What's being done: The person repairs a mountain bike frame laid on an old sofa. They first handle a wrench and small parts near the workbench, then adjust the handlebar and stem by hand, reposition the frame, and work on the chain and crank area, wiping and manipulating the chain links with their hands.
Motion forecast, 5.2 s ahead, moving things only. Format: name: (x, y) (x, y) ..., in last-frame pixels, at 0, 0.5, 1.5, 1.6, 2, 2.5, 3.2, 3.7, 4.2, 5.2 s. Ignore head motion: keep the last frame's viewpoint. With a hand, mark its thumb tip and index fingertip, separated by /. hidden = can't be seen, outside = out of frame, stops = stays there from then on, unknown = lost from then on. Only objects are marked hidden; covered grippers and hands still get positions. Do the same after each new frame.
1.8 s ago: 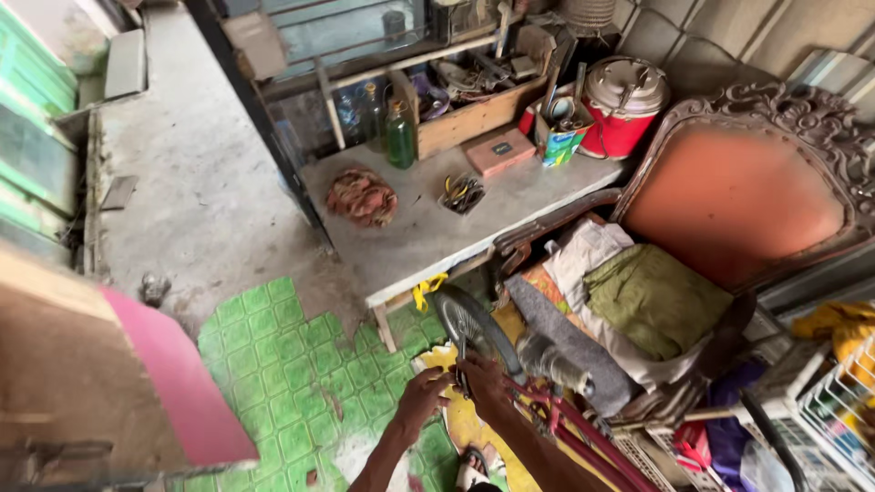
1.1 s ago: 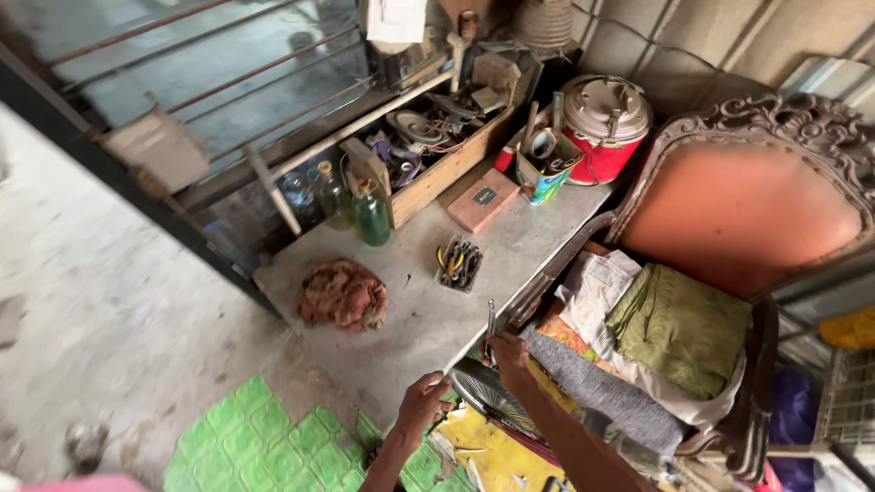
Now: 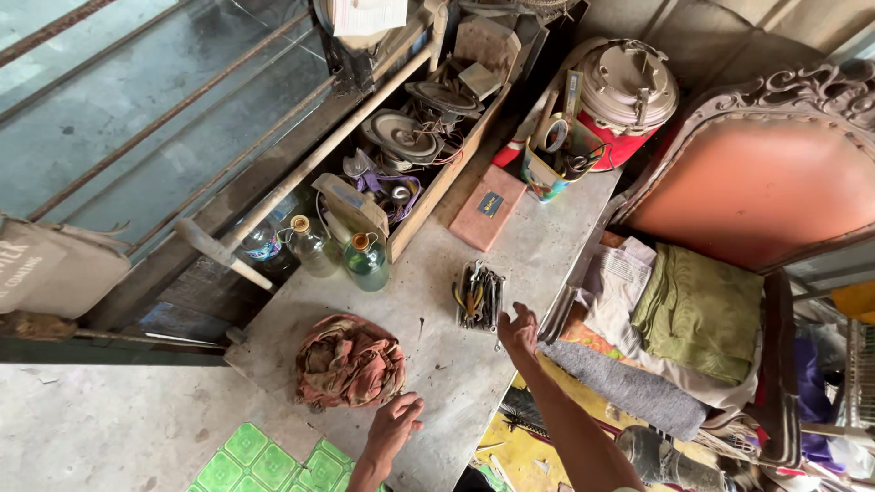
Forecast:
silver wrench: (499, 317) (482, 313) (456, 291) (456, 291) (456, 291) (456, 291) (456, 291) (456, 291) (456, 291) hidden
small clear tray of hand tools: (477, 297) (470, 289) (444, 269) stops
crumpled reddish cloth bundle: (350, 361) (350, 361) (350, 361) (350, 361) (350, 361) (349, 365) (354, 367) (355, 372) (342, 381) hidden
left hand: (421, 402)/(421, 397) (431, 396)/(426, 395) (422, 379)/(413, 373) (418, 378)/(408, 370) (375, 361)/(361, 339) (374, 388)/(364, 362) (338, 369)/(345, 355) (324, 367)/(346, 363) (371, 365)/(329, 345) outside
right hand: (499, 303)/(517, 292) (478, 310)/(478, 305) (484, 237)/(500, 231) (480, 234)/(494, 227) (471, 230)/(484, 234) (409, 338)/(399, 326) (353, 391)/(351, 399) (358, 404)/(362, 361) (414, 401)/(425, 368) outside

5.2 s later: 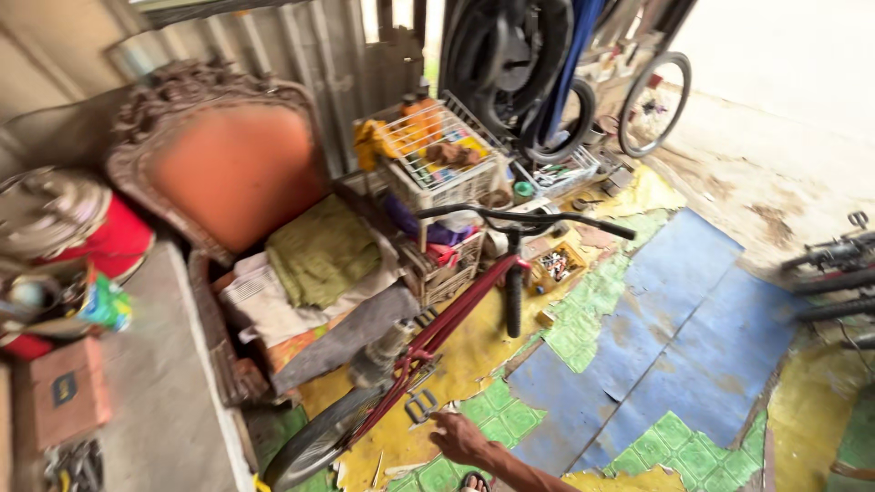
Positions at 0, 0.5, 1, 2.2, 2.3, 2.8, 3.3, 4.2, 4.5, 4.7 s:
left hand: (398, 461)/(369, 423) (484, 443)/(469, 410) (572, 469)/(568, 443) outside outside outside outside (520, 283)/(501, 275) (465, 194)/(449, 184) (442, 158)/(435, 132)
right hand: (424, 432)/(425, 410) (547, 424)/(552, 404) outside outside outside outside outside (567, 340)/(563, 325) (543, 327)/(543, 314) (548, 318)/(551, 307)

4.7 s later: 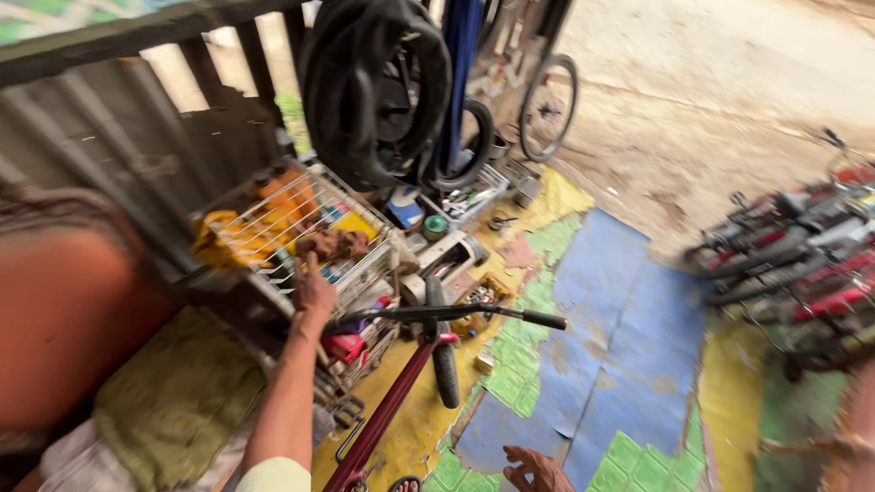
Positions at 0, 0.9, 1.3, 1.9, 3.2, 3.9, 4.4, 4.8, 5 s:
small brown rag: (332, 246) (490, 435) (547, 480) (531, 491) (629, 484) outside outside outside outside
left hand: (330, 276)/(314, 242) (495, 429)/(501, 429) outside/(564, 489) outside (625, 482)/(607, 464) outside outside outside outside
right hand: (505, 467)/(504, 443) (509, 424)/(498, 411) (571, 468)/(549, 470) (531, 475)/(511, 481) (662, 459)/(636, 463) outside outside outside outside

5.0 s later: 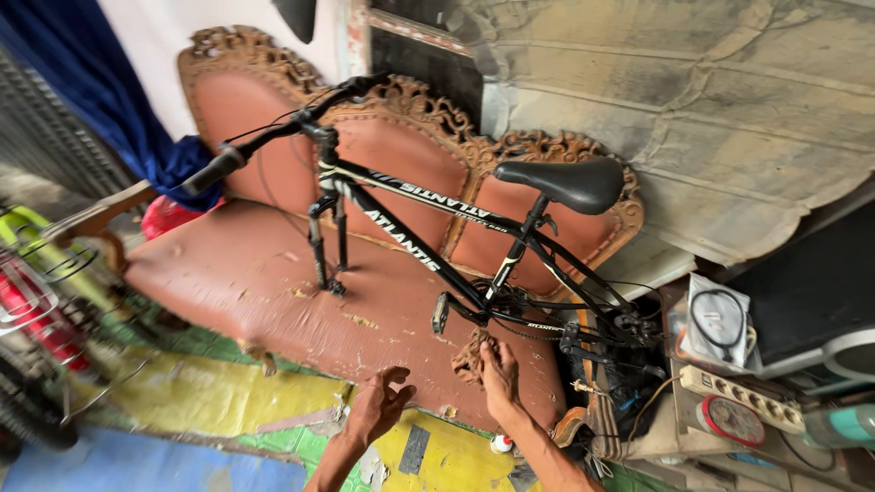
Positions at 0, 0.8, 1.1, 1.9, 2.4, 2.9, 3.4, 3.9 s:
small brown rag: (472, 357) (475, 209) hidden hidden hidden hidden hidden hidden
black Atlantis mountain bike frame: (440, 239) (428, 235) (420, 230) (428, 233) (443, 242) (427, 240) stops
left hand: (411, 390)/(405, 373) (352, 229)/(349, 216) (283, 161)/(274, 147) (320, 150)/(325, 139) (315, 152)/(316, 151) (318, 156)/(320, 150) (318, 168)/(315, 150) (325, 171)/(313, 146)
right hand: (484, 343)/(481, 344) (477, 213)/(481, 202) (461, 212)/(464, 199) (340, 182)/(339, 169) (381, 196)/(384, 177) (495, 244)/(497, 220) (529, 264)/(534, 252) (555, 267)/(554, 251)

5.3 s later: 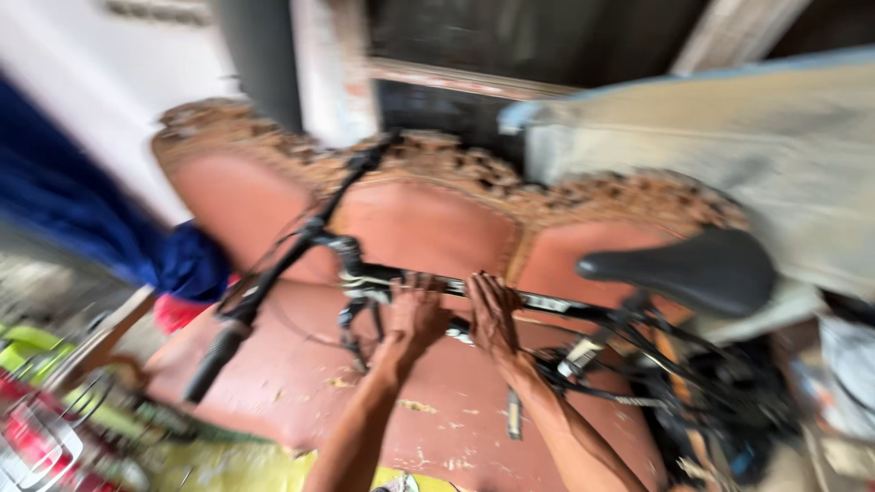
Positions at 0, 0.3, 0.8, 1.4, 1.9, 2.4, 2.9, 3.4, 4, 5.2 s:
black Atlantis mountain bike frame: (499, 314) (486, 318) (460, 314) (443, 305) (447, 309) (450, 310) (449, 305) (436, 307) (426, 301) (419, 299)
left hand: (450, 312)/(441, 280) (434, 314)/(440, 273) (265, 339)/(225, 310) (246, 350)/(233, 347) (250, 355)/(233, 349) (236, 355)/(232, 353) (245, 354)/(239, 353) (260, 349)/(246, 352) (261, 344)/(239, 349) (252, 353)/(232, 359)
right hand: (477, 304)/(471, 278) (465, 300)/(452, 273) (337, 268)/(321, 250) (280, 277)/(251, 274) (291, 259)/(269, 253) (304, 246)/(282, 242) (346, 250)/(358, 243) (347, 241)/(355, 235) (353, 177)/(362, 159) (329, 216)/(323, 208)

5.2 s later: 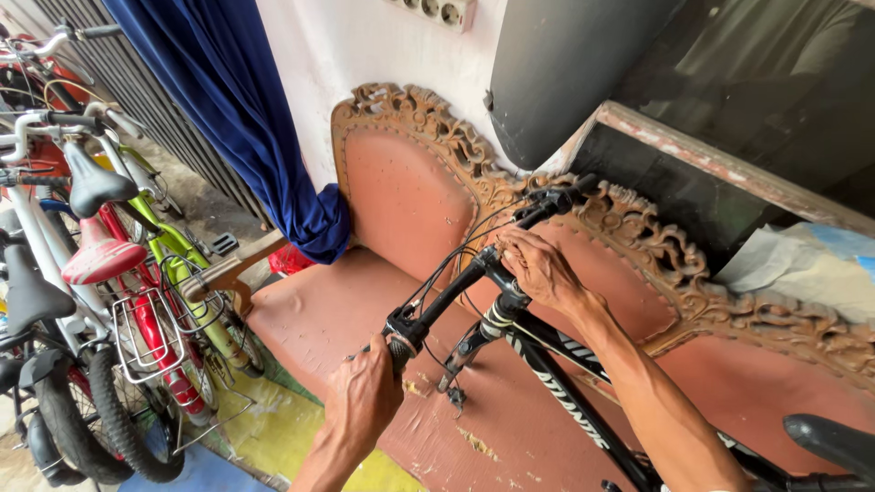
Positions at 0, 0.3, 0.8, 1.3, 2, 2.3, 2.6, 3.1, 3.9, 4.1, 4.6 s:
small brown rag: hidden hidden (533, 292) (536, 316) (497, 322) hidden hidden hidden hidden hidden hidden
black Atlantis mountain bike frame: (588, 383) (603, 388) (613, 402) (615, 407) (621, 413) (618, 408) (624, 411) (627, 419) stops
left hand: (397, 364)/(377, 362) (392, 365)/(376, 361) (397, 366)/(378, 361) (397, 366)/(380, 365) (402, 366)/(382, 367) (425, 382)/(405, 351) (495, 353)/(497, 308) (500, 306)/(514, 286) (509, 309)/(514, 293) (505, 306)/(513, 290) (498, 309)/(513, 296)
right hand: (510, 249)/(503, 237) (511, 266)/(516, 268) (529, 275)/(518, 280) (531, 319)/(535, 328) (508, 333)/(508, 308) (541, 369)/(536, 365) (563, 373)/(554, 366) (553, 374)/(552, 369) (540, 378)/(549, 370) (522, 365)/(528, 365) (554, 383)/(555, 382)

